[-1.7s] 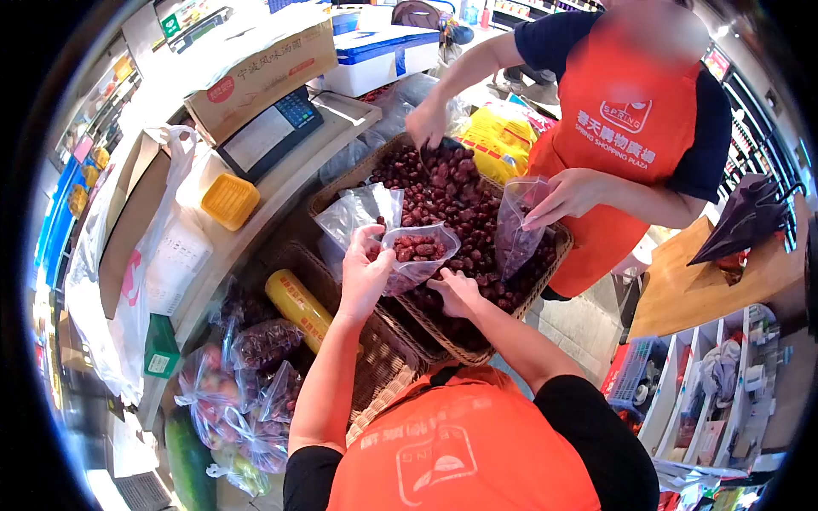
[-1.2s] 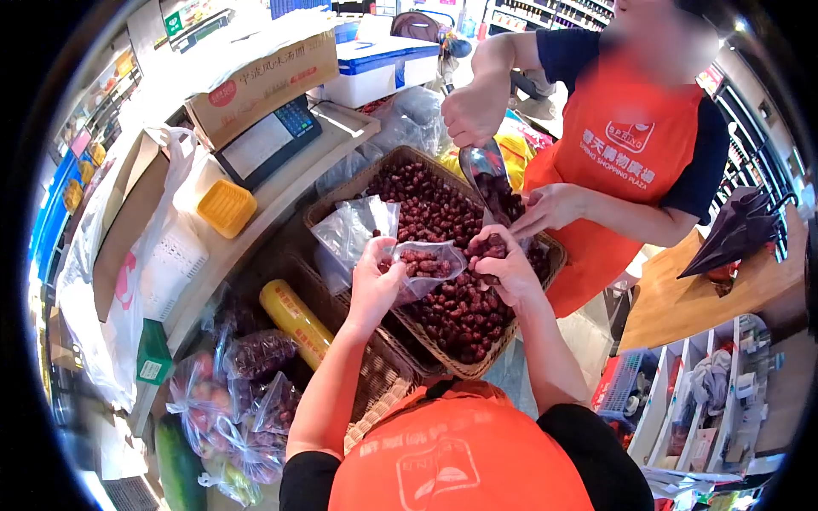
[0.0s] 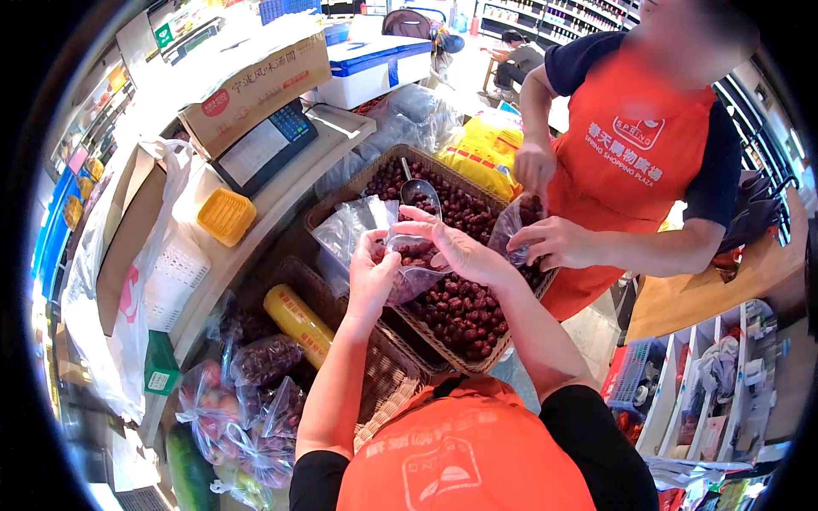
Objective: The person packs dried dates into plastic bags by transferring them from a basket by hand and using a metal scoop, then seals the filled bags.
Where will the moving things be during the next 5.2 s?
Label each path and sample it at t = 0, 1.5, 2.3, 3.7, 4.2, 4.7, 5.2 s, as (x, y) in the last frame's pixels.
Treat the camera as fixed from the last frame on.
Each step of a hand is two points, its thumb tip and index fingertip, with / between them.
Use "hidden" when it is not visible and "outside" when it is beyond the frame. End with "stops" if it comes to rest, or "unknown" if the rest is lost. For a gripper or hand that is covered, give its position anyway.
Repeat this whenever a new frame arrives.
clear zip bag of dates: (412, 270) (411, 270) (398, 269) (356, 345) (369, 400) stops
left hand: (396, 252)/(389, 233) (397, 259)/(389, 238) (383, 253)/(375, 234) (311, 365)/(314, 351) (340, 405)/(337, 397) (353, 409)/(354, 396) (339, 400)/(346, 395)
right hand: (436, 224)/(397, 232) (436, 271)/(424, 238) (414, 256)/(402, 237) (384, 315)/(395, 322) (393, 379)/(396, 373) (393, 390)/(380, 378) (384, 371)/(382, 371)

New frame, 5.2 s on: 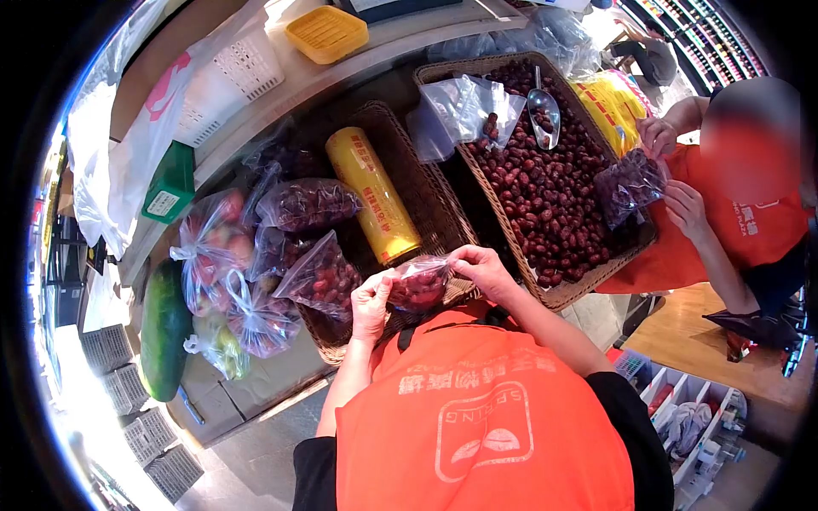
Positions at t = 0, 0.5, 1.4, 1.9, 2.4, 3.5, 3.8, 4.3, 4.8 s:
clear zip bag of dates: (419, 285) (410, 285) (410, 281) (412, 281) (416, 285) (426, 302) stops
left hand: (389, 279)/(397, 277) (382, 288)/(381, 283) (379, 281)/(379, 279) (376, 280)/(380, 281) (376, 281)/(379, 281) (388, 298)/(392, 295) (390, 295)/(395, 293) (391, 305)/(398, 302) (392, 302)/(396, 302)
right hand: (453, 264)/(449, 263) (434, 261)/(436, 259) (438, 256)/(441, 258) (439, 258)/(442, 259) (437, 259)/(440, 261) (423, 286)/(415, 279) (422, 283)/(420, 281) (438, 278)/(443, 275) (451, 284)/(457, 282)

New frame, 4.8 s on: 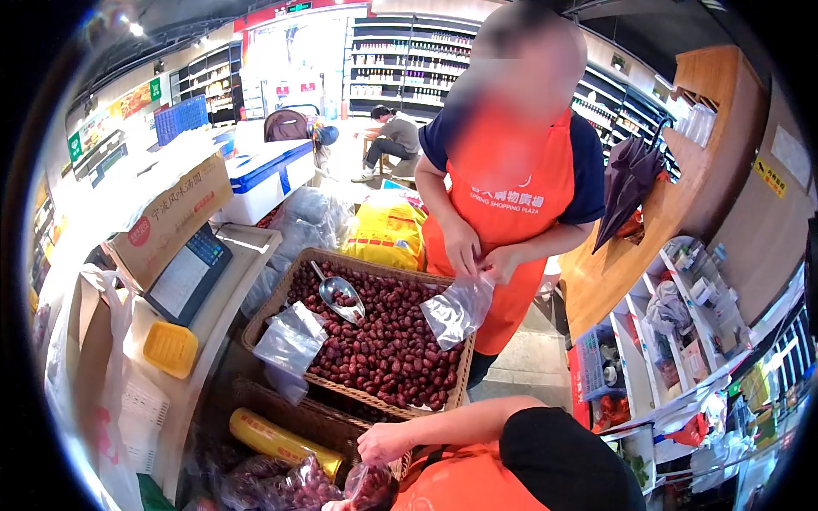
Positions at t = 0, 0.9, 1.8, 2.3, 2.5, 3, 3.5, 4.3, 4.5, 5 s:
left hand: (349, 505)/(351, 503) (348, 489)/(345, 488) (350, 489)/(347, 489) (355, 485)/(350, 484) (355, 485)/(351, 486) (354, 485)/(351, 486) (355, 486)/(351, 488) (353, 481)/(349, 481) stops
right hand: (374, 466)/(377, 462) (366, 454)/(367, 452) (363, 471)/(357, 470) stops

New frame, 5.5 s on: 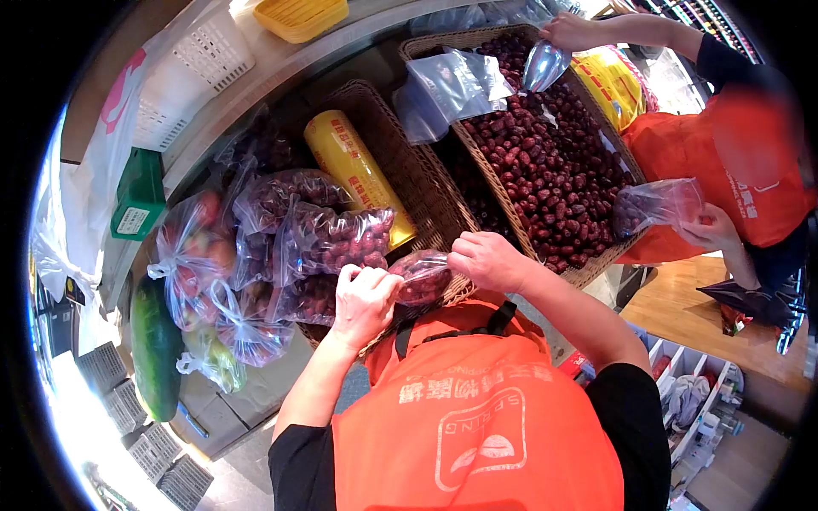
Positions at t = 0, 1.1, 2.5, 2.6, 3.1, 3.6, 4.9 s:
clear zip bag of dates: (421, 277) (410, 286) (338, 185) stops
clear plastic zip bag: hidden hidden (457, 78) (459, 77) (462, 92) (446, 233) (493, 269)
left hand: (397, 286)/(396, 286) (382, 304)/(378, 304) (267, 223)/(269, 231) (266, 228)/(265, 229) (351, 207)/(347, 208) (422, 244)/(431, 245) (480, 288)/(471, 302)
right hand: (462, 269)/(462, 265) (437, 281)/(435, 274) (474, 99)/(472, 104) (474, 99)/(471, 100) (505, 122)/(504, 116) (484, 285)/(481, 282) (491, 287)/(481, 288)

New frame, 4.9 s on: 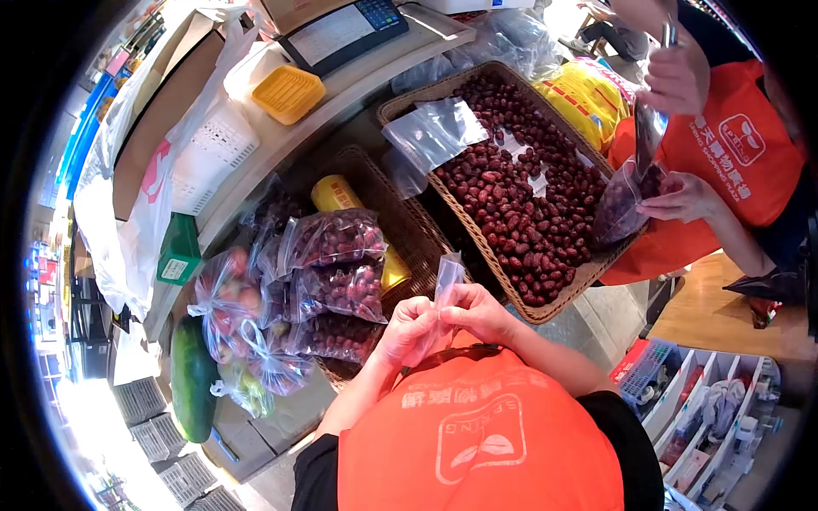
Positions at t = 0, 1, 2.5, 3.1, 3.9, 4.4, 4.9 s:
clear plastic zip bag: (445, 296) (434, 299) (444, 283) (447, 267) (415, 243) (424, 261) (447, 263)
left hand: (430, 313)/(427, 325) (434, 303)/(433, 305) (431, 290)/(417, 278) (413, 284)/(410, 277) (475, 291)/(470, 285) (451, 278)/(455, 268) (445, 282)/(450, 268)
right hand: (446, 312)/(439, 313) (440, 292)/(441, 306) (453, 262)/(459, 267) (480, 269)/(481, 246) (421, 276)/(406, 258) (400, 280)/(402, 260) (433, 286)/(431, 278)

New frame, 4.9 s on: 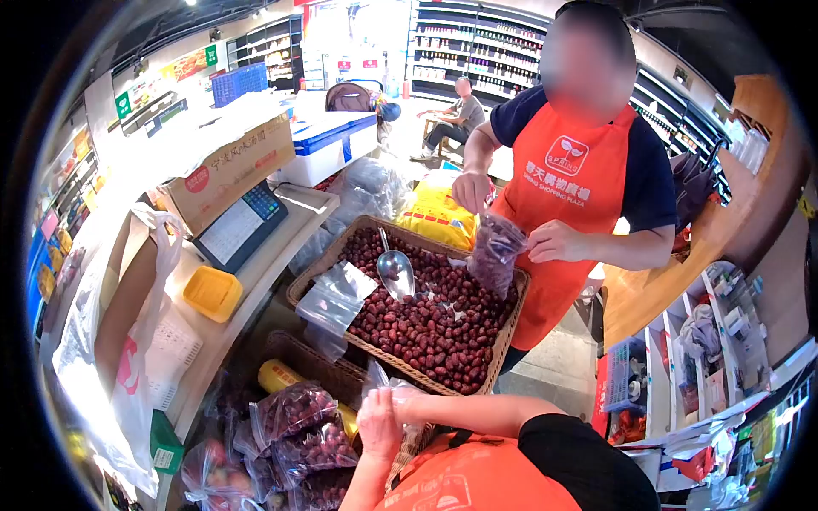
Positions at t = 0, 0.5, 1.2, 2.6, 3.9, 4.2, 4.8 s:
clear plastic zip bag: (387, 393) (371, 397) (386, 364) (423, 310) stops
left hand: (390, 406)/(389, 394) (366, 421)/(358, 404) (361, 362)/(355, 354) (409, 299)/(405, 292) (396, 312)/(390, 302) (397, 306)/(391, 297) (396, 303)/(391, 296)
right hand: (387, 417)/(383, 413) (366, 398)/(359, 399) (425, 367)/(404, 334) (423, 310)/(417, 287) (465, 368)/(448, 357) (463, 320)/(454, 310) (436, 279)/(429, 269)

